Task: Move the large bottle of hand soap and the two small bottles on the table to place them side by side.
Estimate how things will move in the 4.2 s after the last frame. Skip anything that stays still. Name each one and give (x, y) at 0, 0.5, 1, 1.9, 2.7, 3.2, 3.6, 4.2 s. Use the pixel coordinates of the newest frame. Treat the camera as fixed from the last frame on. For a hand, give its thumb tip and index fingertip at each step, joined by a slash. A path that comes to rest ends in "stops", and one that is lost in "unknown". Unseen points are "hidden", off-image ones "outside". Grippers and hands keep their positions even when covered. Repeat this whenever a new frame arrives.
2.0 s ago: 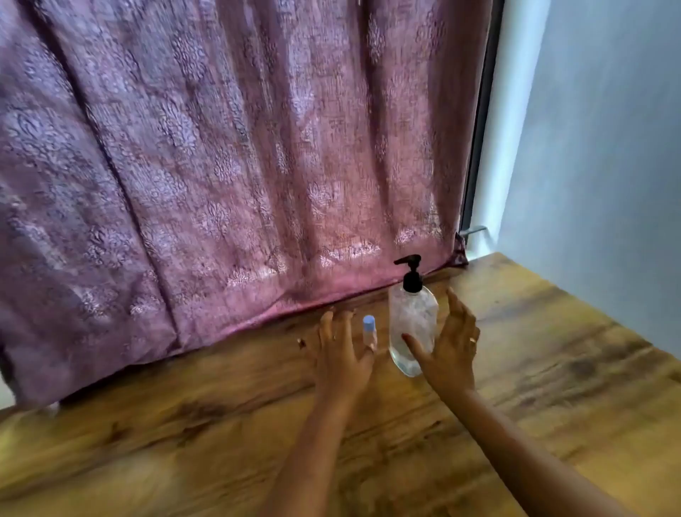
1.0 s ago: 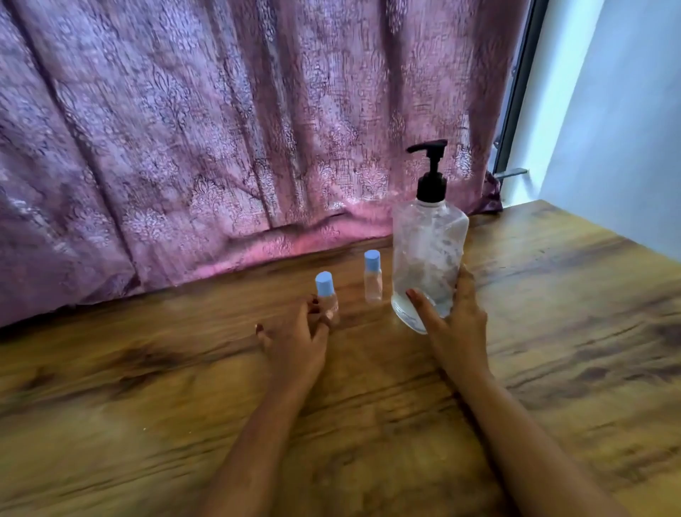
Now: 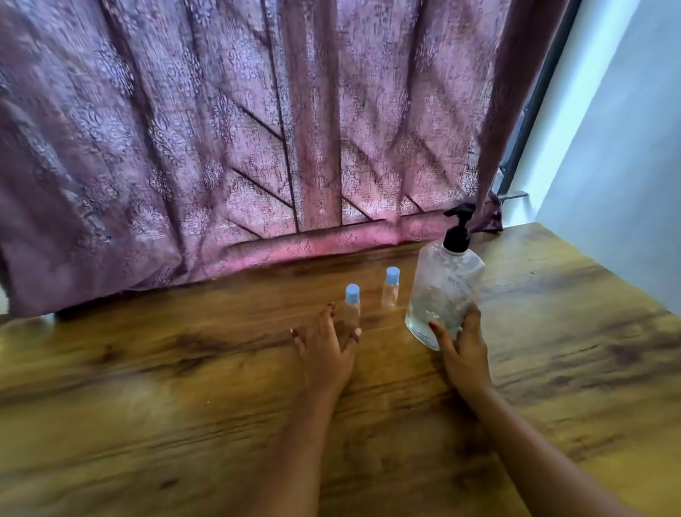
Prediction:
large clear soap bottle: (444, 293) (453, 273) stops
black pump head with tube: (459, 233) (469, 214) stops
small clear bottle: (390, 294) (390, 294) (387, 297) (372, 341) (372, 337) (365, 337) (361, 341) (374, 336)
small blue cap: (393, 275) (393, 275) (389, 281) (377, 313) (377, 314) (397, 314) (400, 347) (412, 339)
left hand: (357, 325)/(328, 300) (365, 311)/(336, 294) (380, 307)/(349, 273) (379, 343)/(368, 331) (381, 337)/(373, 322) (380, 342)/(368, 318) (363, 348)/(353, 324) (385, 338)/(371, 314)
right hand: (433, 319)/(463, 292) (411, 336)/(413, 330) (394, 286)/(392, 276) (363, 320)/(356, 305) (374, 312)/(366, 308) (397, 321)/(394, 307) (396, 358)/(403, 343) (405, 349)/(411, 314)

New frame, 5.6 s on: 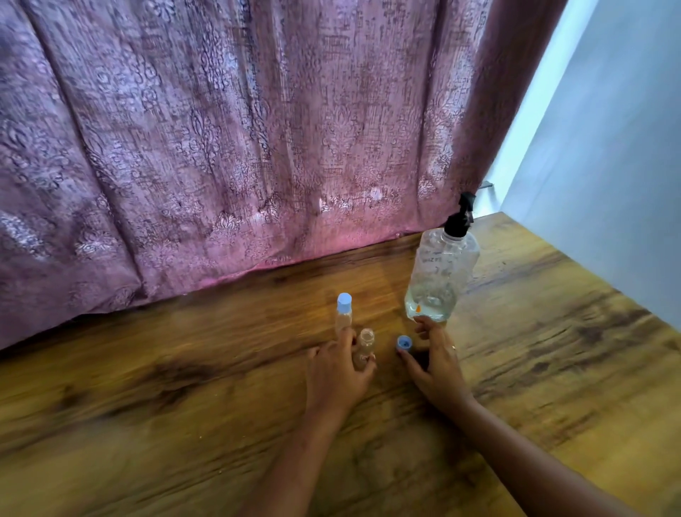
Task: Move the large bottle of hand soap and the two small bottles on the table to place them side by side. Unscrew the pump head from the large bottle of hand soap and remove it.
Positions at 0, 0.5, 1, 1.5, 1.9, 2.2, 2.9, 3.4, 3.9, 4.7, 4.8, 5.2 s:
large clear soap bottle: (439, 276) (439, 276) (437, 273) (443, 299) (447, 316) (443, 333) (480, 397) (471, 376) (477, 376) (474, 370) stops
black pump head with tube: (459, 220) (459, 220) (460, 216) (469, 243) (485, 262) (477, 274) (515, 310) (508, 290) (516, 294) (523, 297) (520, 290) (513, 278)
small clear bottle: (363, 350) (365, 345) (364, 341) (362, 333) stops
left hand: (374, 352)/(358, 326) (374, 347)/(346, 304) (372, 343)/(348, 305) (402, 317)/(373, 289) (494, 280)/(506, 261) (488, 289)/(488, 288) (567, 347)/(525, 312) (544, 326)/(502, 299) (513, 335)/(511, 307) (582, 340)/(518, 314) (592, 338)/(518, 293) (536, 327)/(525, 298)
right hand: (399, 348)/(414, 316) (439, 280)/(497, 252) (420, 262)/(476, 230) (435, 295)/(485, 251) (452, 323)/(497, 272) (448, 341)/(498, 283) (494, 433)/(572, 369) (488, 411)/(550, 341) (492, 412)/(564, 349) (480, 402)/(553, 340) (482, 404)/(556, 343) (482, 408)/(557, 344)

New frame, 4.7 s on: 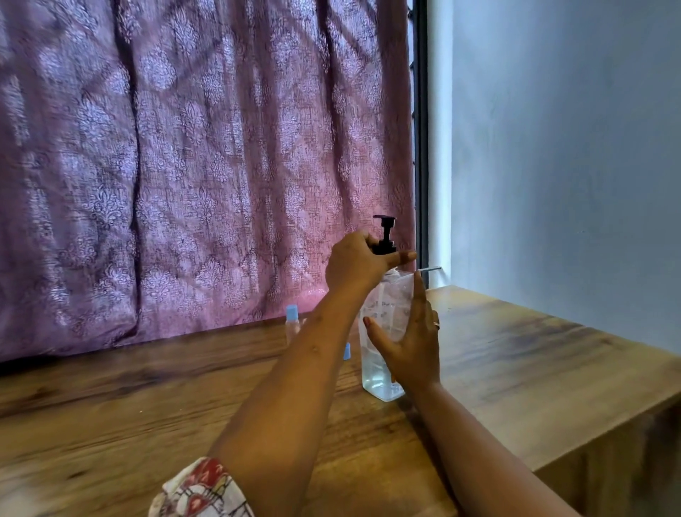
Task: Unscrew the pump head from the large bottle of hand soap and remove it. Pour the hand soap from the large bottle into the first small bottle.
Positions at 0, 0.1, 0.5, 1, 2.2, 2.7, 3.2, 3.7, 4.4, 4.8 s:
large clear soap bottle: (387, 333) (388, 333) (386, 331) (383, 331) (381, 326) (371, 306) (378, 318) (373, 330) stops
black pump head with tube: (385, 241) (387, 241) (379, 234) (293, 181) (263, 374) (232, 379) stops
small clear bottle: (308, 340) (308, 340) (308, 340) (308, 340) (308, 340) (310, 341) (311, 347) (302, 355) stops
left hand: (417, 248)/(380, 247) (422, 246)/(384, 242) (389, 248)/(386, 240) (304, 173)/(302, 178) (250, 374)/(268, 370) (307, 332)/(298, 312) (317, 340)/(313, 330) (306, 347)/(307, 333) (301, 346)/(302, 339) (303, 348)/(304, 339)
right hand: (366, 314)/(416, 270) (366, 314)/(417, 270) (366, 316)/(417, 269) (360, 317)/(412, 268) (351, 309)/(407, 259) (345, 306)/(379, 262) (347, 332)/(348, 283) (346, 354)/(323, 307) (349, 358)/(317, 316) (352, 356)/(317, 316)

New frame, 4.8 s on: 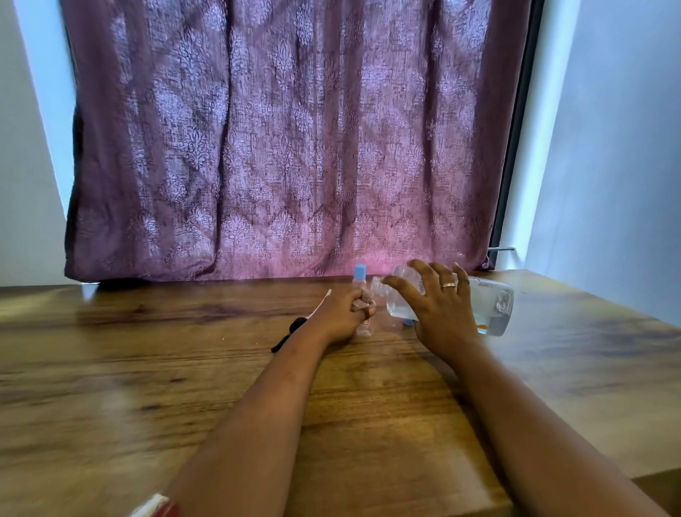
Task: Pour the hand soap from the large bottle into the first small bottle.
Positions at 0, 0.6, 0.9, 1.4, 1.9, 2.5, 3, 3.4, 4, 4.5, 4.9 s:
right hand: (423, 323)/(392, 278) (422, 325)/(394, 278) (422, 325)/(394, 278) (420, 325)/(394, 277) (427, 324)/(395, 278) (431, 322)/(394, 279) (434, 321)/(396, 279) (430, 319)/(396, 279) (438, 320)/(398, 278) stops

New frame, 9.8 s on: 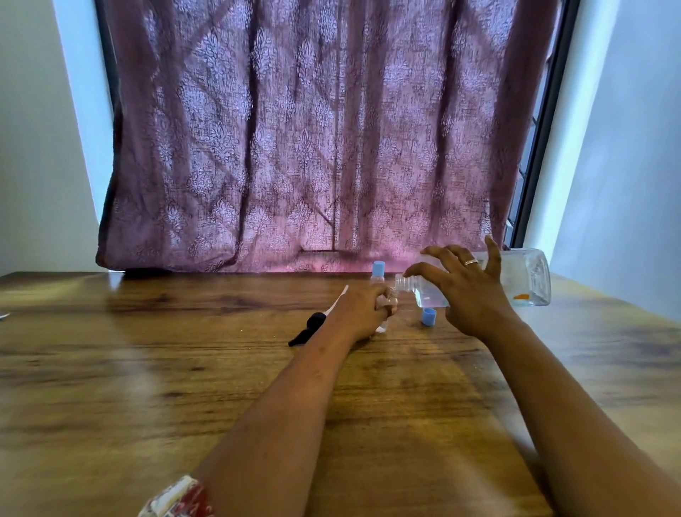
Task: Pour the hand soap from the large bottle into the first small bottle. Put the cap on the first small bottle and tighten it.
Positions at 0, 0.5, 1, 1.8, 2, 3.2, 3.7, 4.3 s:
large clear soap bottle: (478, 278) (477, 278) (476, 278) (470, 288) (467, 279) (494, 283) stops
small clear bottle: (384, 310) (386, 309) (385, 308) (387, 305) (393, 300) (390, 312) (393, 314) (402, 317)
small blue cap: (428, 317) (428, 317) (428, 317) (428, 317) (428, 317) hidden (408, 287) (407, 288)
left hand: (393, 306)/(394, 293) (383, 318)/(389, 292) (391, 323)/(388, 294) (395, 314)/(392, 293) (402, 309)/(400, 290) (398, 321)/(388, 283) (407, 316)/(398, 296) (411, 321)/(408, 299)
right hand: (458, 307)/(410, 274) (454, 303)/(409, 273) (450, 304)/(407, 272) (437, 310)/(410, 263) (427, 285)/(458, 225) (412, 323)/(405, 315) (400, 291)/(403, 280) (398, 294)/(402, 285)

